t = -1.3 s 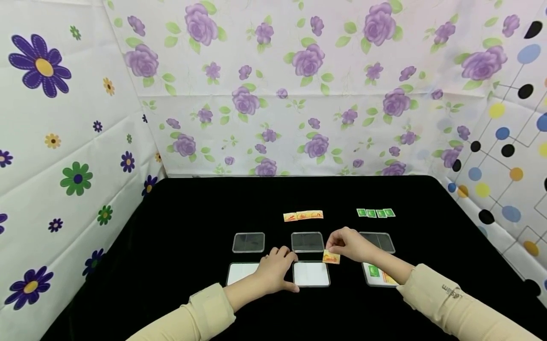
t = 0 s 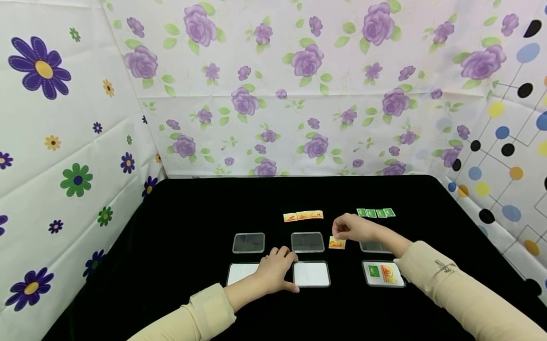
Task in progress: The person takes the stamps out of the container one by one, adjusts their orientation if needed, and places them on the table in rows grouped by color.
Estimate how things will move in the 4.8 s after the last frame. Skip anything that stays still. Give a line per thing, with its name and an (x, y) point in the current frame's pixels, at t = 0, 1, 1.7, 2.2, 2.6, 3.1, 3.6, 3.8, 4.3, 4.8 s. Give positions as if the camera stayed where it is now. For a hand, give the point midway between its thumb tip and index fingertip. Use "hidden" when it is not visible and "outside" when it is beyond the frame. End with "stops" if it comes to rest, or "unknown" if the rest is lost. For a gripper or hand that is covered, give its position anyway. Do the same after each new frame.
orange-yellow stamp: (337, 243) (334, 223) (329, 218) stops
right hand: (331, 236) (329, 216) (325, 211) stops

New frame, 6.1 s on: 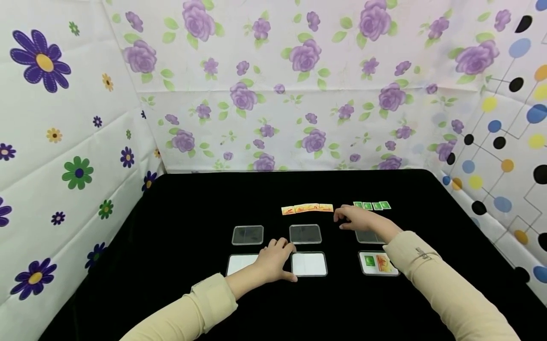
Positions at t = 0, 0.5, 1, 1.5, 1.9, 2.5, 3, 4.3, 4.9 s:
right hand: (333, 223) (339, 229) (353, 240) (366, 250) (376, 251) (380, 255) (376, 258) (381, 260) (381, 261)

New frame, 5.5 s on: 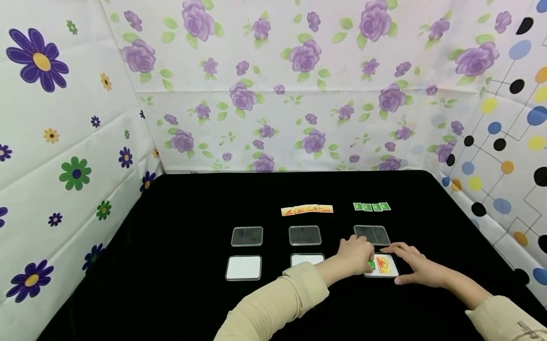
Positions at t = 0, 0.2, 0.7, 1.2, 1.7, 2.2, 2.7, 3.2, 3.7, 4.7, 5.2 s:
green stamp: (371, 263) (370, 263) (370, 259) (368, 253) (360, 239) (358, 224) (358, 209) (354, 206) (352, 207) hidden hidden
left hand: (365, 265) (366, 263) (366, 259) (365, 253) (356, 238) (354, 223) (353, 209) (351, 205) (348, 206) (346, 208) (345, 210)

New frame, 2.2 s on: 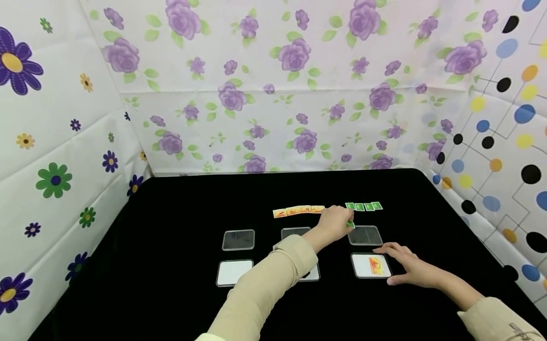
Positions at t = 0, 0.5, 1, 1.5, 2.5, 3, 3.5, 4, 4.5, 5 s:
green stamp: (350, 224) (350, 209) (347, 206) (344, 207) hidden hidden hidden hidden (341, 207) (341, 207)
left hand: (346, 224) (345, 209) (343, 206) (341, 206) (339, 208) (338, 210) (338, 209) (343, 212) (355, 228) (361, 246)

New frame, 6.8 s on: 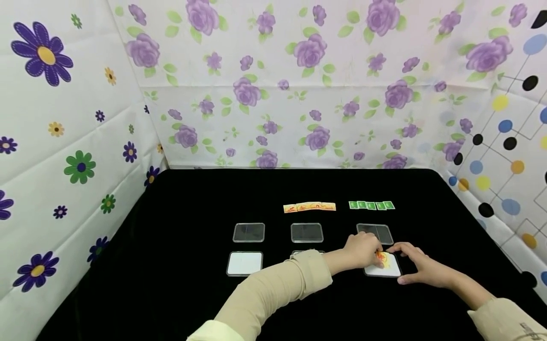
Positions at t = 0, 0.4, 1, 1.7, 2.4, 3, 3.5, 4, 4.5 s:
orange-yellow stamp: (385, 260) (384, 257) (377, 256) (366, 250) (334, 237) (303, 224) (287, 216) (277, 209) (274, 210)
left hand: (377, 257) (376, 252) (371, 248) (358, 244) (328, 230) (298, 219) (283, 211) (273, 204) (270, 205)

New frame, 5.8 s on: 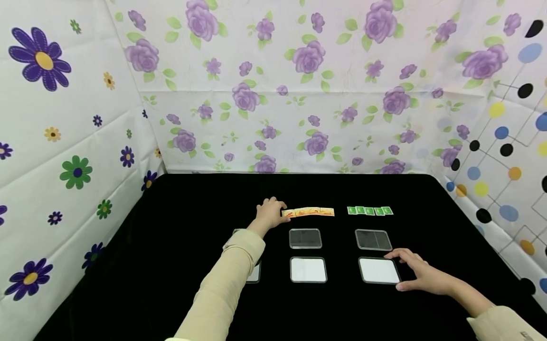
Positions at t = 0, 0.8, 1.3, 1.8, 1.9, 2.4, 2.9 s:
left hand: (284, 211) (290, 209) (296, 210) (296, 210) (296, 209) (288, 207) (270, 209)

